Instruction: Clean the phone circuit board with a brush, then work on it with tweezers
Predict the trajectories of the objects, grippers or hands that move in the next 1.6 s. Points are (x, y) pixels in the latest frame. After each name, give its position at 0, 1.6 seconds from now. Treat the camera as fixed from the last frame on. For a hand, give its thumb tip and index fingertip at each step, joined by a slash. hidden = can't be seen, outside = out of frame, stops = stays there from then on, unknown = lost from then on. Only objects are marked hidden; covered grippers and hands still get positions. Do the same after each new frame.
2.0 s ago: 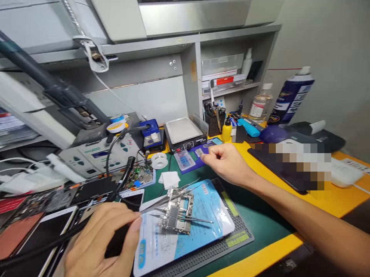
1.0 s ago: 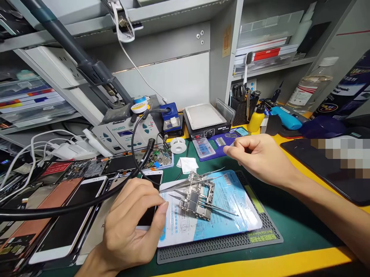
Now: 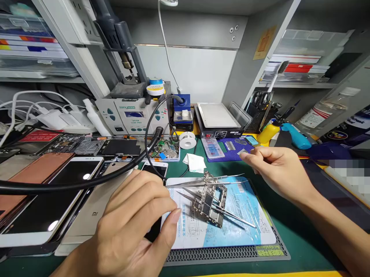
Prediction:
left hand: (171, 210)/(178, 215) (168, 204)/(176, 204)

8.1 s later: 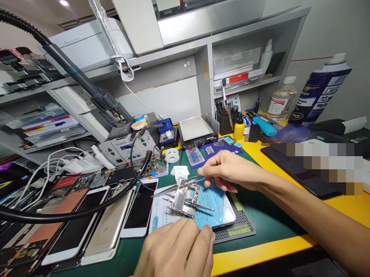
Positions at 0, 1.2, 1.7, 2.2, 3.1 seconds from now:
long perforated steel tweezers: (176, 187) (178, 186) (179, 188) (184, 185) (191, 193)
perforated steel tweezers: (194, 205) (191, 207) (185, 215) (176, 210) (174, 210)
left hand: (206, 232)/(211, 233) (206, 228)/(212, 217) (181, 246)/(193, 238) (168, 235)/(176, 232) (156, 227)/(166, 228)
right hand: (197, 175)/(210, 184) (198, 176)/(201, 185) (200, 176)/(205, 184) (202, 181)/(209, 188) (211, 198)/(221, 206)

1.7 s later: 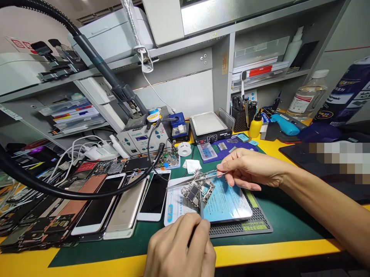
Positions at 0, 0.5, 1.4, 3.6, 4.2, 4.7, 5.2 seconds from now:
long perforated steel tweezers: (195, 179) (201, 177) (208, 184) hidden hidden (249, 157) (209, 162)
perforated steel tweezers: (201, 205) (193, 200) (190, 199) (184, 203) stops
left hand: (198, 232)/(210, 226) (185, 221)/(193, 219) (173, 213)/(184, 215) (180, 236)/(181, 220) unknown
right hand: (216, 170)/(221, 178) (220, 174)/(225, 182) (230, 191)/(239, 200) unknown

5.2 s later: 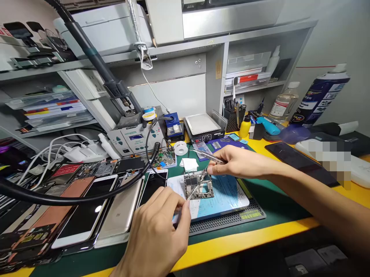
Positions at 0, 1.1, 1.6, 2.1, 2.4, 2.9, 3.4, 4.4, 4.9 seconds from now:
long perforated steel tweezers: (209, 157) (216, 154) stops
left hand: (183, 203)/(182, 216) (181, 213)/(181, 221) (183, 215)/(187, 224) (183, 216)/(186, 225) (181, 216)/(183, 225) (182, 212)/(184, 218) (181, 199)/(172, 224) (182, 197)/(169, 217) (188, 204)/(181, 213)
right hand: (207, 175)/(222, 173) (211, 170)/(230, 167) (212, 168)/(230, 167) (211, 170)/(226, 169) (210, 170)/(226, 170) (210, 171)/(227, 170) (210, 170)/(229, 169) stops

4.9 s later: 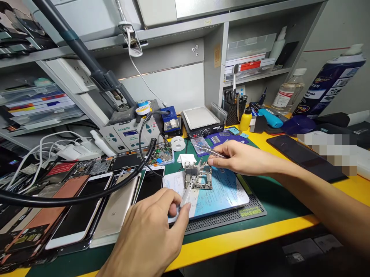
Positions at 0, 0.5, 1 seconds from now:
left hand: (184, 203)/(177, 212) (178, 207)/(175, 220) (165, 215)/(164, 227)

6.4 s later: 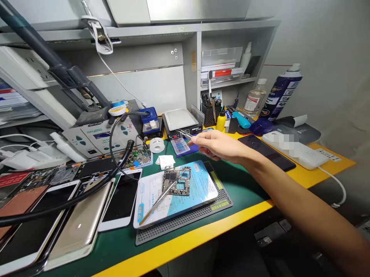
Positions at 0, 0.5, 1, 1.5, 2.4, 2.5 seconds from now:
long perforated steel tweezers: (191, 138) (204, 139) (214, 115) (198, 142) (200, 149) (201, 150)
perforated steel tweezers: (158, 203) (158, 203) (158, 205) (163, 205) (167, 204) (167, 204)
right hand: (191, 140)/(194, 149) (196, 137)/(190, 125) (205, 121)/(195, 123) (191, 146)/(186, 151) (190, 164)/(189, 163) (190, 165)/(189, 165)

